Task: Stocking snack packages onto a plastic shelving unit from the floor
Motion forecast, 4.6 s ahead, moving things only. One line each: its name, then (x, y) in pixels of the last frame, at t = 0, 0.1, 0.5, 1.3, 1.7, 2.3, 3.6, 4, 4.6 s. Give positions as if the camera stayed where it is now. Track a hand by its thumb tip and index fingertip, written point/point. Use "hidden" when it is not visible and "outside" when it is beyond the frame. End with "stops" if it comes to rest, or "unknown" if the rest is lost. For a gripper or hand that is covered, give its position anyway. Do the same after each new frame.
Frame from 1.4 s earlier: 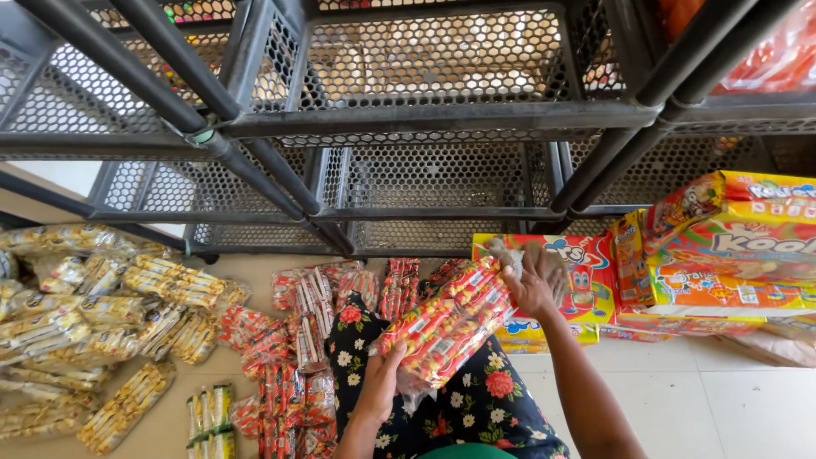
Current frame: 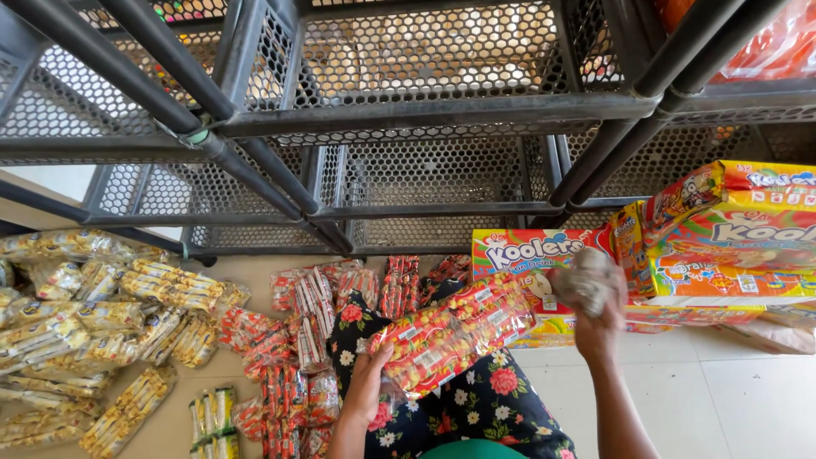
red and yellow snack multipack: (453, 334) (456, 333) (453, 337) (451, 334) (452, 335) (454, 335) (460, 343) (443, 311) (446, 320)
grey cleaning cloth: (587, 282) (547, 267) (519, 242) (505, 245) (546, 282) (529, 249) (498, 258) (612, 309) (468, 281)
left hand: (389, 346)/(392, 348) (390, 348)/(394, 354) (385, 351)/(390, 358) (387, 350)/(394, 359) (388, 348)/(388, 360) (389, 350)/(394, 361) (388, 348)/(391, 354) (377, 340)/(387, 349) (409, 351)/(408, 340)
right hand: (567, 297)/(587, 278) (531, 296)/(548, 272) (516, 251)/(526, 229) (498, 258)/(504, 231) (552, 318)/(541, 286) (518, 276)/(515, 250) (512, 289)/(492, 264) (613, 330)/(618, 323) (475, 306)/(471, 291)

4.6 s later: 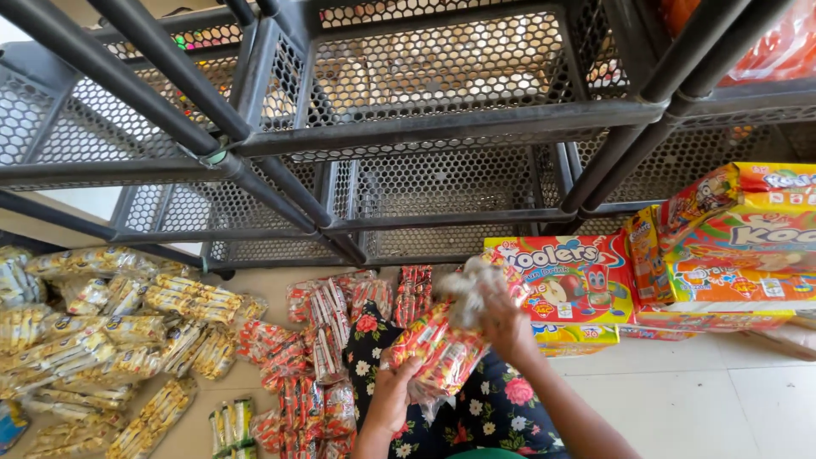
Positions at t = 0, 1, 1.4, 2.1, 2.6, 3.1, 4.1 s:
red and yellow snack multipack: (453, 329) (456, 307) (469, 332) (438, 301) (399, 238) (474, 181) (497, 170)
grey cleaning cloth: (473, 289) (584, 300) stops
left hand: (417, 360)/(416, 349) (422, 375)/(413, 348) (408, 371)/(416, 338) (460, 355)/(431, 318) (397, 269)/(385, 251) (462, 200)/(453, 193) (466, 197)/(448, 179)
right hand: (481, 314)/(477, 299) (469, 329)/(470, 316) (476, 341)/(471, 323) (459, 354)/(467, 310) (517, 303)/(547, 271) (517, 302)/(545, 277) (518, 296)/(545, 270)

